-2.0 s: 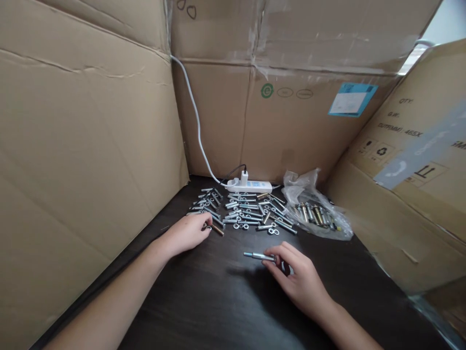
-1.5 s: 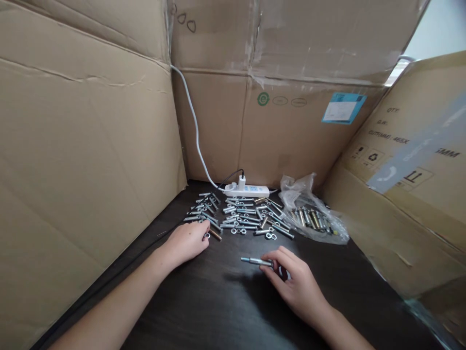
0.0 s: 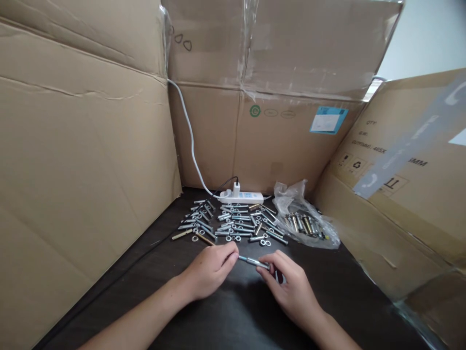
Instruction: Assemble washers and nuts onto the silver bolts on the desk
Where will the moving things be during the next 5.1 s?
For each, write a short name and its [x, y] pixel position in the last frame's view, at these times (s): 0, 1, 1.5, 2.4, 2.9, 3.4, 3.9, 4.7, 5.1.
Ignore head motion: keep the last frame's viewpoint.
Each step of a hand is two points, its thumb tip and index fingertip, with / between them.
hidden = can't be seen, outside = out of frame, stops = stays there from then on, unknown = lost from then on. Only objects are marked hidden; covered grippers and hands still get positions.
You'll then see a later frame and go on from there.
silver sleeve bolt: [255, 262] [251, 263] [255, 260] [271, 266] [268, 270] [268, 273] stops
small silver washer: hidden [236, 253] [239, 254] hidden hidden hidden [253, 266] [256, 270] [258, 269]
left hand: [238, 254]/[235, 266] [236, 249]/[234, 262] [236, 255]/[239, 262] [260, 275]/[266, 272] [250, 268]/[251, 264] [247, 271]/[251, 267] [253, 263]/[253, 266] [251, 273]/[256, 271] [256, 272]/[257, 270]

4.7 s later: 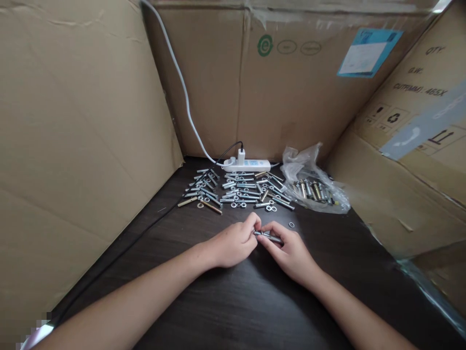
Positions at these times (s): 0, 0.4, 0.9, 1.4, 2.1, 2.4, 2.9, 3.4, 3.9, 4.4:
silver hex nut: hidden hidden hidden [252, 225] [263, 230] stops
left hand: [255, 235]/[259, 233] [260, 235]/[261, 232] [251, 238]/[259, 233] [252, 229]/[258, 230] [265, 235]/[265, 231] [267, 237]/[263, 234] [263, 234]/[260, 234] [263, 239]/[264, 237] [263, 232]/[259, 241] [261, 230]/[261, 235]
right hand: [261, 238]/[258, 237] [263, 235]/[261, 236] [264, 234]/[262, 237] [263, 238]/[264, 236] [266, 233]/[265, 242] [269, 232]/[269, 242] [268, 235]/[267, 238] [266, 240]/[269, 238] stops

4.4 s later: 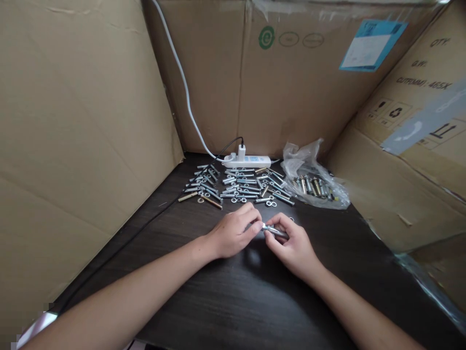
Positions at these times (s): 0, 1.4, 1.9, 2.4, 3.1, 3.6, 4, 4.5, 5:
left hand: [261, 224]/[260, 229] [263, 231]/[266, 227] [263, 228]/[264, 229] [262, 233]/[264, 227] [264, 231]/[265, 228] stops

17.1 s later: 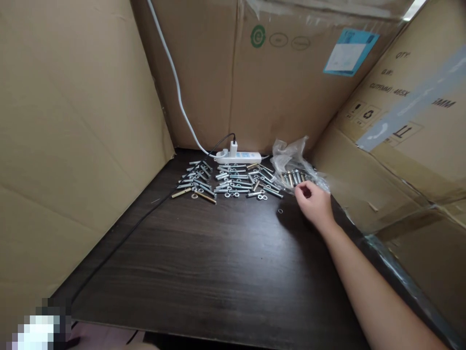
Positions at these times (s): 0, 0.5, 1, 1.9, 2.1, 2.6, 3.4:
right hand: [298, 190]/[297, 193] [297, 194]/[296, 196] [290, 200]/[287, 201] [276, 208]/[273, 209] [276, 208]/[274, 209] [276, 208]/[274, 209] [289, 200]/[288, 200]

